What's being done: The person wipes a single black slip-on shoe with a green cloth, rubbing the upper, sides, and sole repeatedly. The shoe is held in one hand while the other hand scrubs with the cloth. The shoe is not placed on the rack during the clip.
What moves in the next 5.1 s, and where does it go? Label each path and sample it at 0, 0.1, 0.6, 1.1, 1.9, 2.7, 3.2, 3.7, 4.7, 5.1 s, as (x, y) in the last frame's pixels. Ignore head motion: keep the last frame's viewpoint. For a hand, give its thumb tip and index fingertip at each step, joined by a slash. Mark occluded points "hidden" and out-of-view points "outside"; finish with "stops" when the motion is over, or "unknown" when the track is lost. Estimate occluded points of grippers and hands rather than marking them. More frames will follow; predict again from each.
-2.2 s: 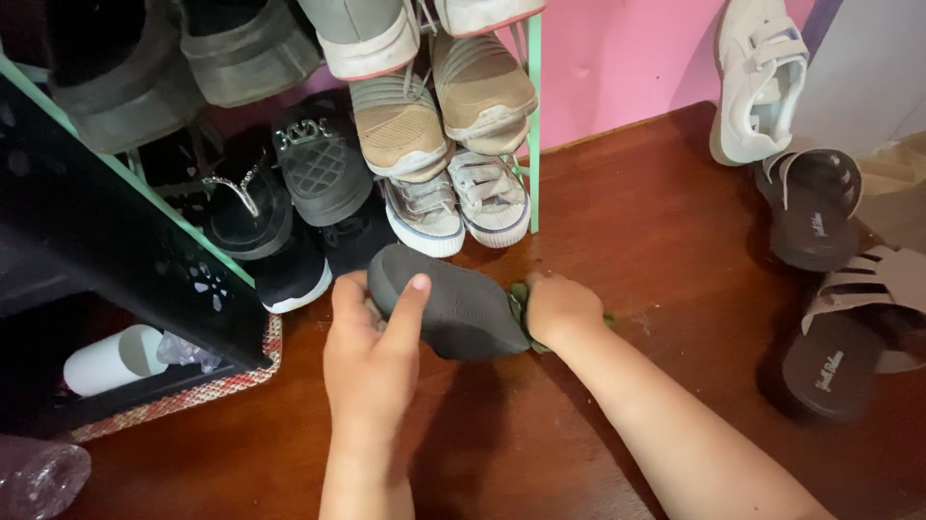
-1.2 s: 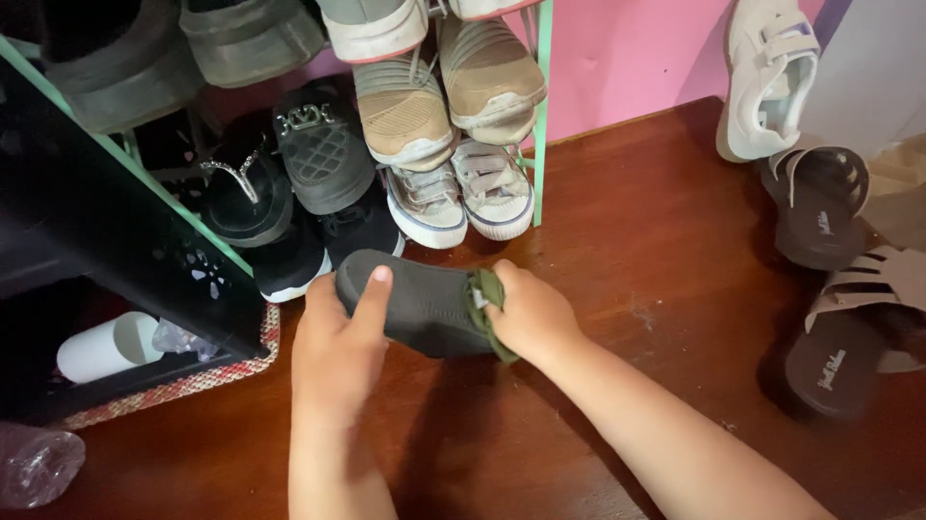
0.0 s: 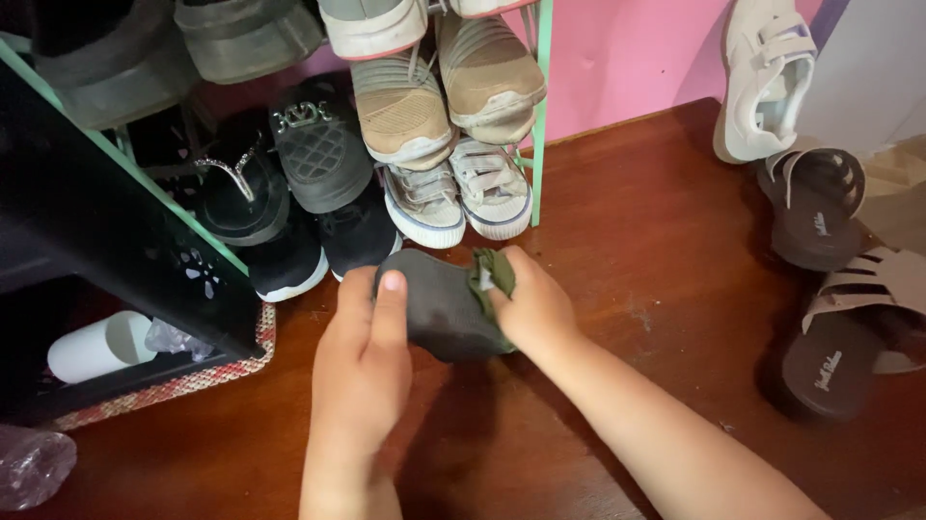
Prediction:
black slip-on shoe: (440, 306) (451, 305) (459, 304) (429, 277) (451, 303) (455, 308) (459, 308) (459, 313) (433, 337) (427, 332)
green cloth: (491, 289) (507, 280) (512, 279) (487, 305) (514, 272) (507, 283) (537, 267) (508, 299) (505, 328) (493, 310)
left hand: (388, 279)/(400, 277) (389, 281)/(401, 298) (424, 284)/(428, 296) (439, 294)/(430, 293) (414, 286)/(405, 278) (426, 286)/(405, 289) (426, 322)/(427, 290) (451, 335)/(445, 308) (433, 368)/(441, 349) (400, 369)/(407, 342)
right hand: (491, 288)/(495, 274) (500, 286)/(517, 279) (520, 275)/(502, 239) (487, 311)/(480, 272) (516, 263)/(514, 226) (505, 286)/(520, 278) (537, 252)/(527, 227) (516, 288)/(511, 260) (492, 314)/(491, 292) (495, 308)/(492, 277)

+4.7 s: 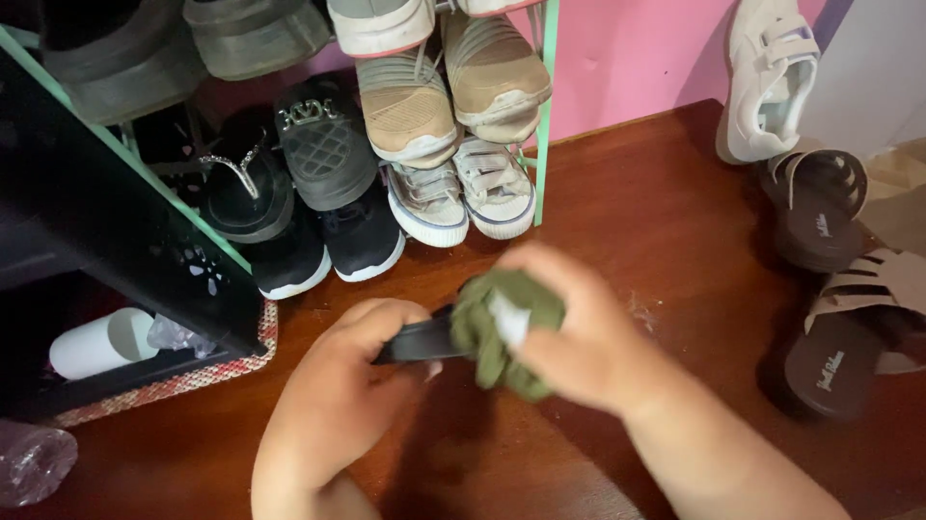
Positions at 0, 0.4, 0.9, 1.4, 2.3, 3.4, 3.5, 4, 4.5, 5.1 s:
black slip-on shoe: (431, 338) (425, 333) (427, 323) (435, 320) (447, 332) (450, 311) (446, 308) (490, 325) (486, 340) (470, 336)
green cloth: (503, 329) (491, 311) (499, 295) (527, 294) (515, 288) (496, 320) (492, 333) (506, 394) (572, 274) (587, 329)
left hand: (431, 369)/(439, 350) (398, 370)/(405, 343) (388, 351)/(390, 322) (387, 351)/(385, 329) (358, 362)/(396, 331) (447, 384)/(432, 255) (431, 382)/(427, 256) (475, 314)/(457, 265) (459, 301)/(438, 268) (420, 295)/(405, 287)
right hand: (491, 316)/(490, 293) (494, 309)/(491, 278) (507, 285)/(492, 242) (534, 290)/(506, 263) (503, 271)/(497, 255) (473, 329)/(483, 298) (465, 346)/(474, 302) (509, 392)/(514, 393) (551, 257)/(551, 245) (586, 312)/(583, 316)

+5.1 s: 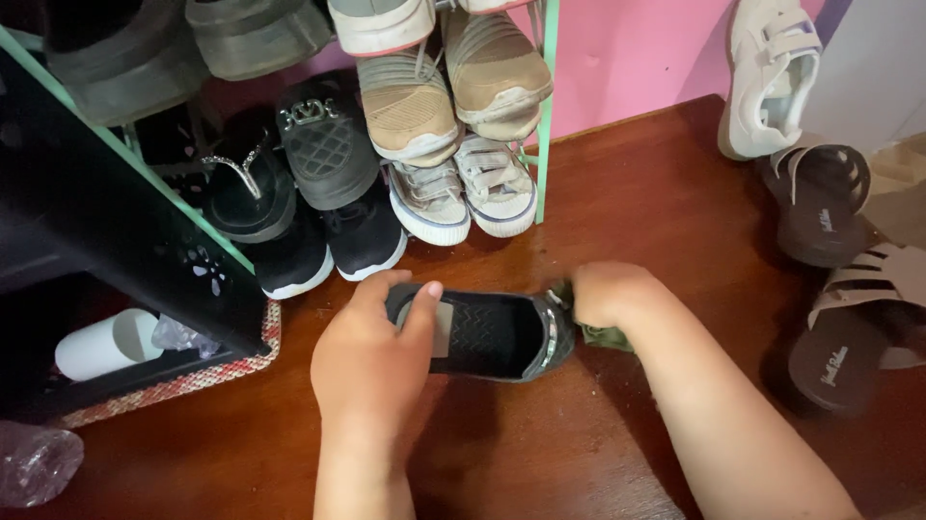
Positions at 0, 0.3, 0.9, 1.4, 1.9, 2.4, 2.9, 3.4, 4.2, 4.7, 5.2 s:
black slip-on shoe: (477, 332) (460, 335) (453, 343) (457, 341) (447, 341) (452, 342) (471, 334) (454, 339) (435, 335) stops
green cloth: (593, 326) (558, 301) (568, 332) (552, 316) (512, 337) (519, 387) (557, 295) (518, 358) (529, 327) (543, 308) (534, 321)
left hand: (428, 290)/(413, 283) (392, 289)/(387, 304) (375, 300)/(368, 334) (383, 301)/(373, 327) (380, 300)/(369, 314) (386, 299)/(375, 320) (396, 293)/(390, 313) (396, 291)/(386, 315) (360, 303)/(352, 324) (358, 309)/(353, 331) (365, 303)/(358, 325)
right hand: (593, 309)/(589, 314) (541, 293)/(534, 277) (566, 327)/(538, 297) (554, 317)/(537, 293) (532, 335)/(499, 305) (549, 378)/(505, 372) (576, 291)/(548, 257) (549, 357)/(511, 342) (517, 323)/(504, 295) (550, 307)/(537, 282) (542, 325)/(525, 297)

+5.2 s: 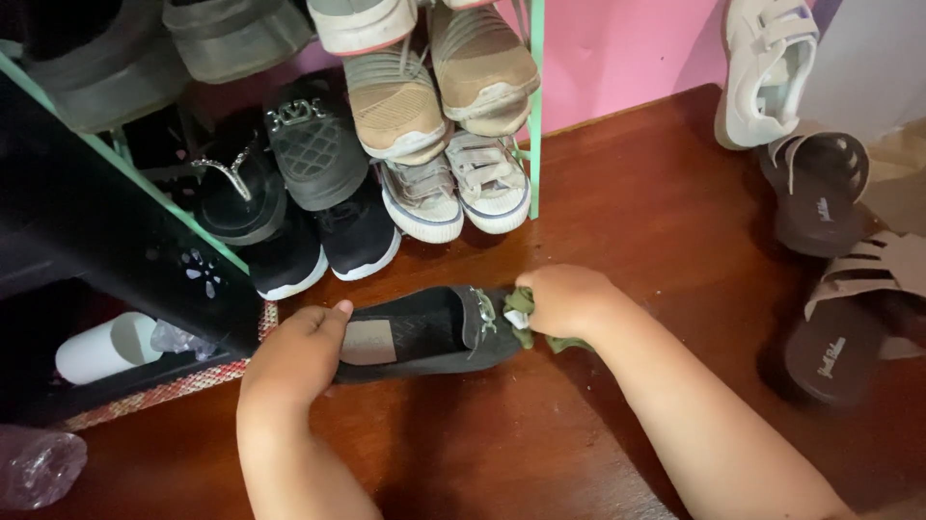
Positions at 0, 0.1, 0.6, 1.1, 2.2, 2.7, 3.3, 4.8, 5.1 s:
black slip-on shoe: (425, 334) (427, 335) (420, 332) (431, 334) (425, 287) (435, 282) (425, 315) (394, 341) (416, 337)
green cloth: (527, 318) (552, 317) (475, 319) (474, 388) (479, 299) (534, 292) (526, 287) (445, 339) (474, 313)
left hand: (353, 306)/(349, 328) (341, 307)/(341, 329) (351, 293)/(354, 314) (350, 294)/(356, 327) (413, 284)/(381, 267) (379, 266)/(357, 272) (364, 310)/(355, 286) (378, 366)/(416, 306) (370, 339)/(380, 304)
right hand: (534, 321)/(517, 294) (555, 307)/(550, 296) (490, 327)/(488, 318) (514, 381)/(500, 381) (495, 302)/(479, 279) (538, 287)/(523, 258) (513, 275)/(506, 247) (446, 342)/(435, 310) (480, 311)/(469, 291)

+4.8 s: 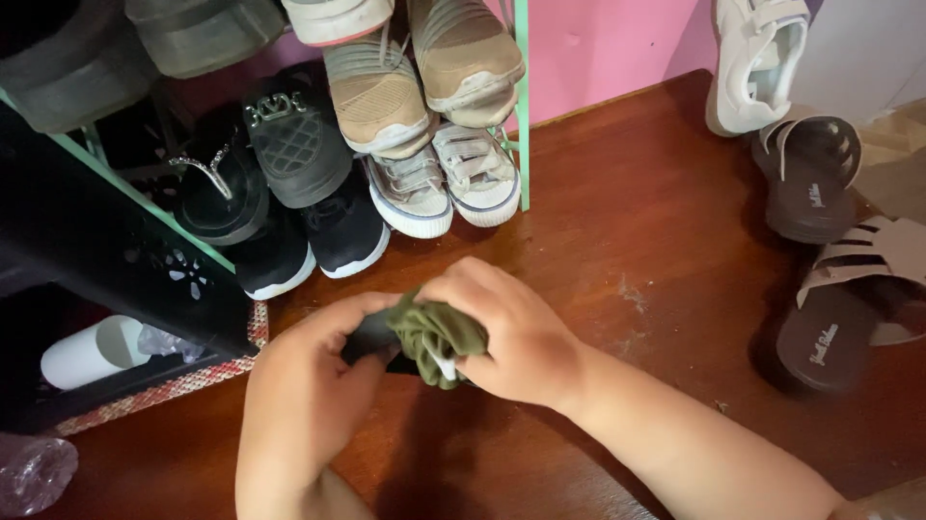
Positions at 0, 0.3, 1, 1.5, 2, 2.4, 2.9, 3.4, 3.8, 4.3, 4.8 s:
black slip-on shoe: (385, 341) (408, 336) (421, 328) (401, 339) (416, 343) (429, 335) (422, 341) (384, 352) (399, 343) (420, 335) (428, 329)
green cloth: (437, 338) (468, 309) (520, 284) (462, 318) (477, 308) (528, 293) (487, 274) (435, 351) (442, 328) (481, 283) (518, 259)
left hand: (369, 367)/(407, 305) (360, 339)/(371, 303) (345, 339)/(346, 313) (352, 362)/(378, 322) (360, 359)/(376, 328) (360, 351)/(368, 321) (367, 356)/(373, 317) (370, 380)/(410, 328) (369, 357)/(397, 325) (369, 340)/(378, 314) (364, 334)/(364, 313)
right hand: (438, 341)/(426, 308) (474, 307)/(462, 287) (545, 280)/(536, 269) (461, 313)/(452, 277) (486, 304)/(493, 288) (554, 279)/(536, 261) (489, 263)/(485, 230) (430, 378)/(402, 321) (449, 329)/(436, 309) (500, 296)/(478, 267) (521, 272)/(526, 264)

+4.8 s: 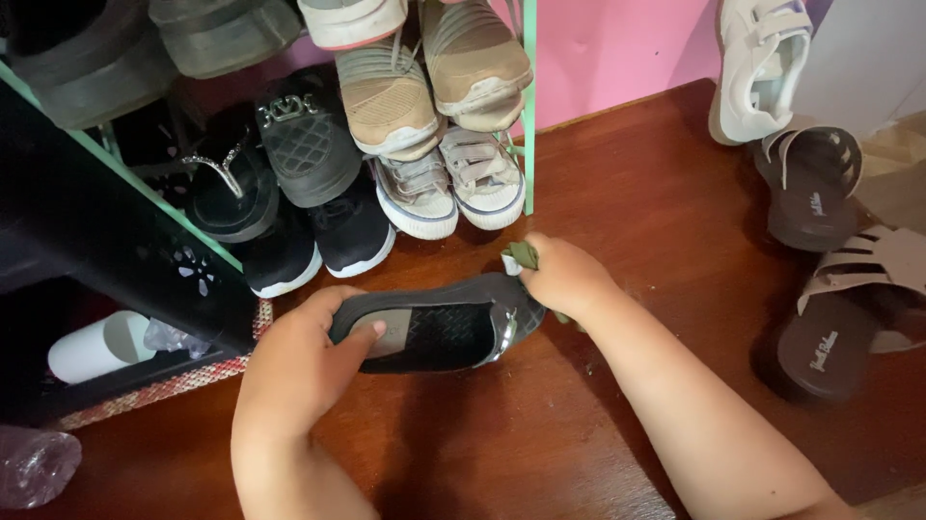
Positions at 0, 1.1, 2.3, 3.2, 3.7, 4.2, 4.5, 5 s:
black slip-on shoe: (434, 325) (439, 336) (429, 328) (421, 330) (431, 323) (442, 323) (449, 324) (457, 320)
green cloth: (522, 260) (518, 270) (535, 295) (527, 303) (534, 294) (533, 304) (536, 306) (525, 307)
left hand: (372, 329)/(372, 309) (397, 333)/(385, 349) (369, 320)/(357, 339) (362, 321)/(354, 334) (400, 301)/(371, 317) (427, 301)/(385, 315) (433, 303)/(388, 332) (443, 304)/(397, 319)
right hand: (525, 274)/(529, 265) (522, 281)/(526, 257) (516, 272)/(528, 252) (506, 307)/(509, 269) (501, 276)/(506, 250) (487, 299)/(506, 262) (511, 293)/(519, 291) (501, 281)/(512, 295)

